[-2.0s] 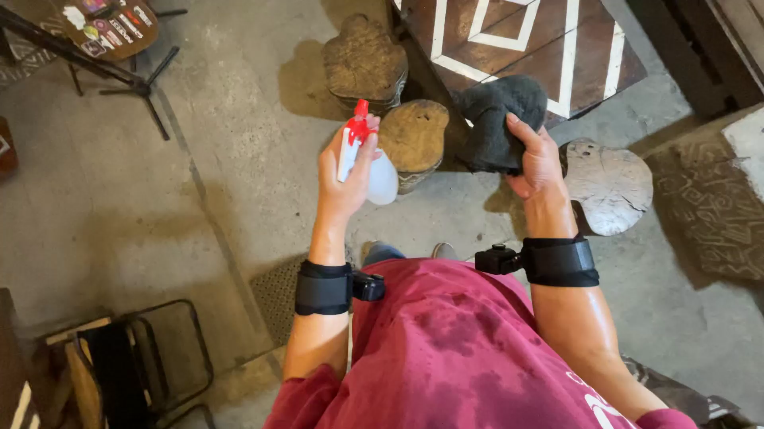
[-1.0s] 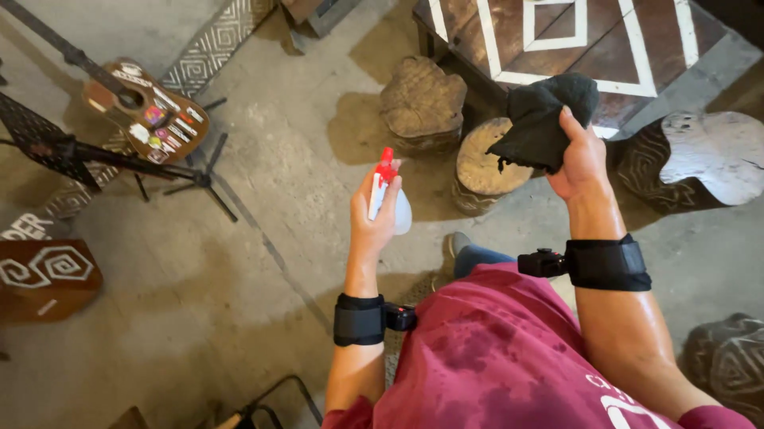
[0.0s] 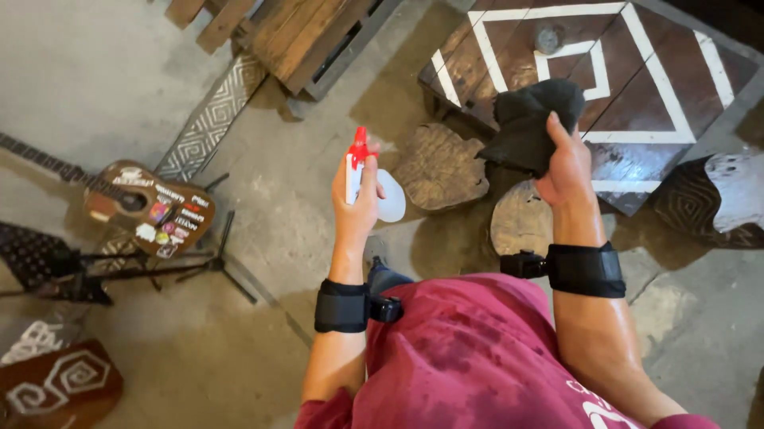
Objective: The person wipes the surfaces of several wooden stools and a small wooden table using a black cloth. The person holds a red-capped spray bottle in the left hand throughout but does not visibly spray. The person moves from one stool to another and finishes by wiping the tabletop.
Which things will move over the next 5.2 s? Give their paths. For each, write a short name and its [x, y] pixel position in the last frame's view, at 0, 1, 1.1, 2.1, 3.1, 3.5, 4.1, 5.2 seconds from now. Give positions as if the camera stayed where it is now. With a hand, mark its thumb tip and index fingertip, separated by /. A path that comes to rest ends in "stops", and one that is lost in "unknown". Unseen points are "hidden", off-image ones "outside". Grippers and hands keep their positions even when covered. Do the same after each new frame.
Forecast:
white spray bottle with red nozzle: [363, 174] [352, 161] [359, 167] [406, 171] [411, 161] [403, 160] [404, 147] [394, 158]
black cloth: [532, 124] [445, 172] [441, 178] [448, 171] [446, 170] [461, 157] [477, 145] [425, 140]
left hand: [370, 159]/[367, 140] [362, 160]/[364, 154] [369, 166]/[371, 161] [412, 173]/[408, 171] [417, 166]/[412, 164] [410, 164]/[405, 160] [410, 147]/[407, 144] [401, 159]/[398, 156]
right hand: [554, 115]/[549, 96] [454, 172]/[467, 160] [451, 177]/[461, 167] [449, 169]/[454, 162] [448, 171]/[457, 164] [451, 168]/[463, 150] [468, 148]/[478, 137] [417, 154]/[419, 139]

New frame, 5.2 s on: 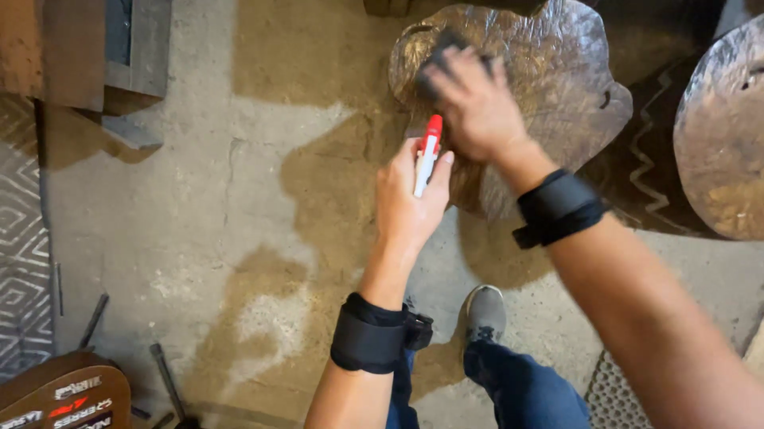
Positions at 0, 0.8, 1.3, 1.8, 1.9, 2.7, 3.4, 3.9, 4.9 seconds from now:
white spray bottle with red nozzle: [426, 158] [536, 223] [528, 228] [472, 228] [470, 221] [465, 206] [373, 198] [415, 208] [673, 239]
black cloth: [449, 64] [673, 172] [644, 136] [493, 169] [491, 158] [525, 167] [443, 105] [467, 178] [751, 213]
left hand: [450, 154]/[433, 148] [561, 223]/[542, 213] [557, 232]/[530, 222] [497, 223]/[482, 210] [494, 215]/[479, 202] [489, 203]/[474, 191] [392, 193]/[380, 179] [430, 202]/[419, 184] [704, 238]/[696, 212]
right hand: [444, 107]/[432, 67] [731, 174]/[691, 142] [669, 133]/[668, 105] [460, 212]/[451, 171] [474, 205]/[458, 166] [498, 194]/[503, 159] [412, 125]/[406, 90] [452, 219]/[437, 197] [763, 219]/outside

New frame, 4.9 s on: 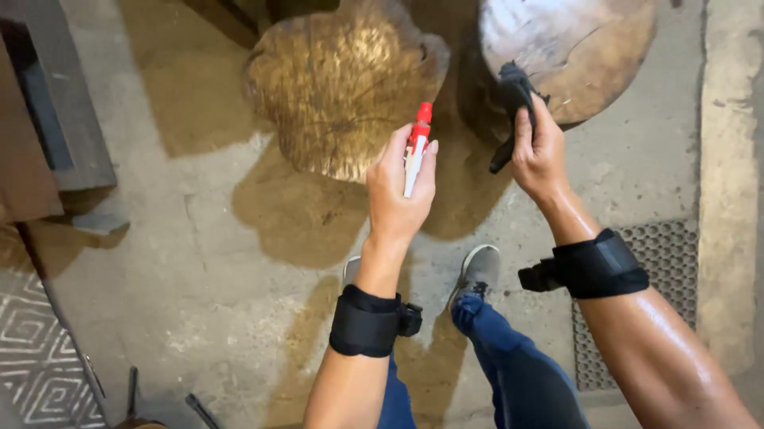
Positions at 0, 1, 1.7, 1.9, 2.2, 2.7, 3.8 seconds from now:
white spray bottle with red nozzle: [415, 153] [553, 25] [533, 33] [540, 30] [520, 32] [517, 30] [520, 66]
black cloth: [514, 107] [604, 25] outside outside outside outside outside
left hand: [432, 144]/[420, 128] [576, 16]/[560, 12] [561, 20]/[537, 40] [565, 20]/[541, 28] [542, 19]/[523, 23] [539, 14]/[520, 16] [538, 51]/[523, 53]
right hand: [520, 108]/[518, 84] [614, 15]/[603, 11] outside outside outside outside outside

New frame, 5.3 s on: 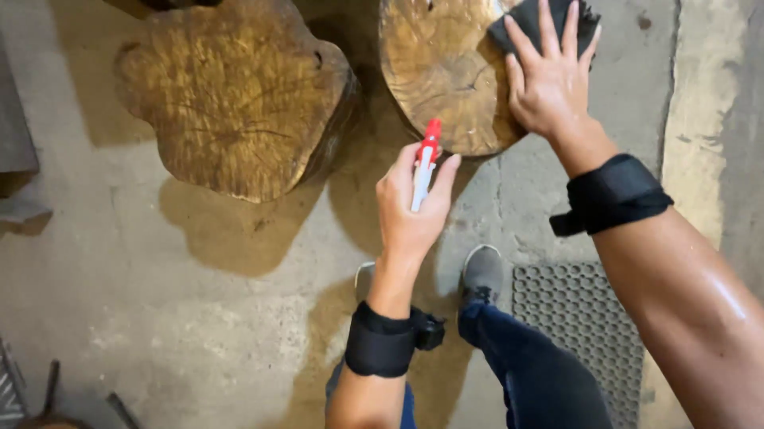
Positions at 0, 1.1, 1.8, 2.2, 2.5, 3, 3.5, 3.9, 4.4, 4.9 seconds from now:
white spray bottle with red nozzle: [425, 168] [381, 166] [467, 154] [477, 162] [524, 198] hidden hidden hidden hidden hidden
black cloth: [544, 33] [419, 85] outside [521, 78] [516, 153] outside hidden hidden hidden hidden
left hand: [455, 157]/[433, 150] [404, 155]/[387, 146] [494, 143]/[477, 136] [504, 148]/[486, 137] [570, 180]/[551, 156] unknown
right hand: [507, 71]/[504, 31] [407, 138]/[378, 95] [527, 28]/outside [497, 117]/[496, 74] [533, 167]/[520, 138] outside unknown

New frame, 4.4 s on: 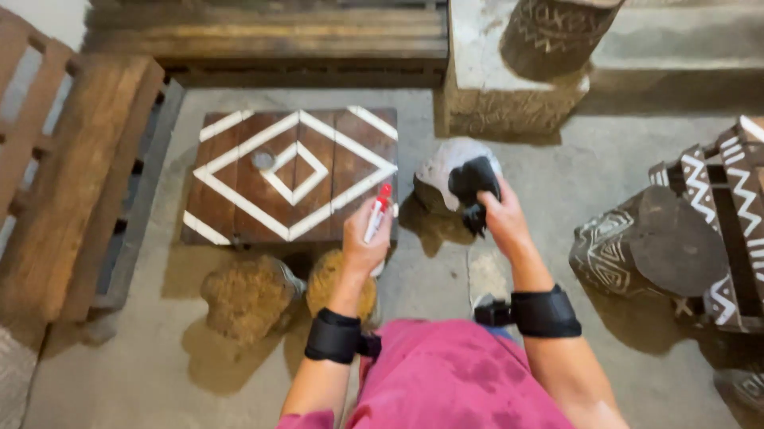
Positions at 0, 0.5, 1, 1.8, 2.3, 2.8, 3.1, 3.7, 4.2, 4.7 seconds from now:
white spray bottle with red nozzle: [376, 217] [461, 173] [484, 102] [531, 100] [477, 155] [467, 171] [461, 173] [454, 171] stops
black cloth: [474, 188] [567, 117] [551, 71] [535, 73] [494, 129] [476, 139] [470, 144] [456, 140] [441, 148] [435, 156]
left hand: [389, 210]/[387, 202] [476, 161]/[470, 157] [495, 94]/[488, 92] [534, 88]/[529, 91] [477, 149]/[471, 151] [468, 164]/[464, 170] [463, 166]/[459, 171] [459, 165]/[456, 173] [461, 164]/[455, 170] [455, 167]/[451, 174]
right hand: [481, 198]/[477, 175] [577, 117]/[566, 102] [559, 69]/[549, 57] [542, 71]/[527, 67] [498, 126]/[488, 122] [481, 138]/[472, 133] [475, 143]/[465, 139] [460, 141]/[452, 137] [444, 161]/[428, 153] [443, 173]/[427, 172]

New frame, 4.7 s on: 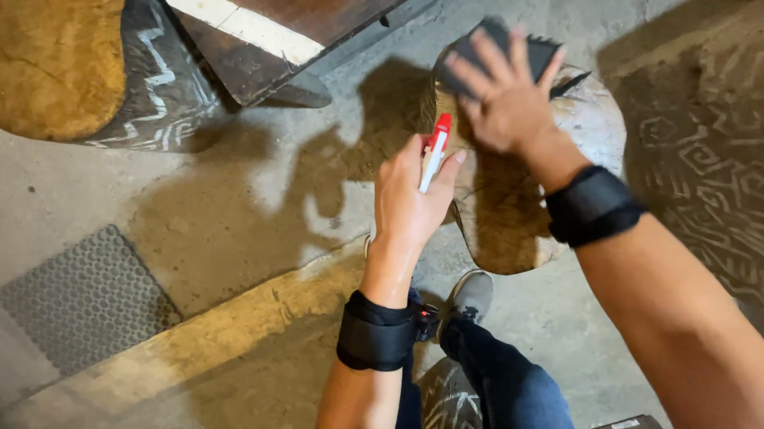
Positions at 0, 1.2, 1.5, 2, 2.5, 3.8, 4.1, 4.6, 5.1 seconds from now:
white spray bottle with red nozzle: [434, 155] [554, 201] [545, 206] [485, 221] [443, 194] [470, 260] [495, 277] [490, 289] [435, 276]
black cloth: [499, 64] [697, 158] [686, 164] [598, 124] [597, 102] [545, 213] [546, 220] [599, 212] [504, 233]
left hand: [462, 151]/[438, 147] [587, 208]/[553, 201] [576, 215]/[542, 211] [520, 231]/[493, 214] [474, 206]/[454, 196] [496, 269]/[473, 258] [521, 288]/[508, 269] [511, 302]/[492, 284] [454, 283]/[446, 261]
right hand: [460, 116]/[441, 72] [731, 161]/[711, 132] [709, 163]/[696, 133] [546, 142]/[562, 96] [548, 122]/[562, 76] [497, 238]/[511, 198] [502, 244]/[512, 205] [564, 238]/[584, 210] [452, 242]/[482, 213]

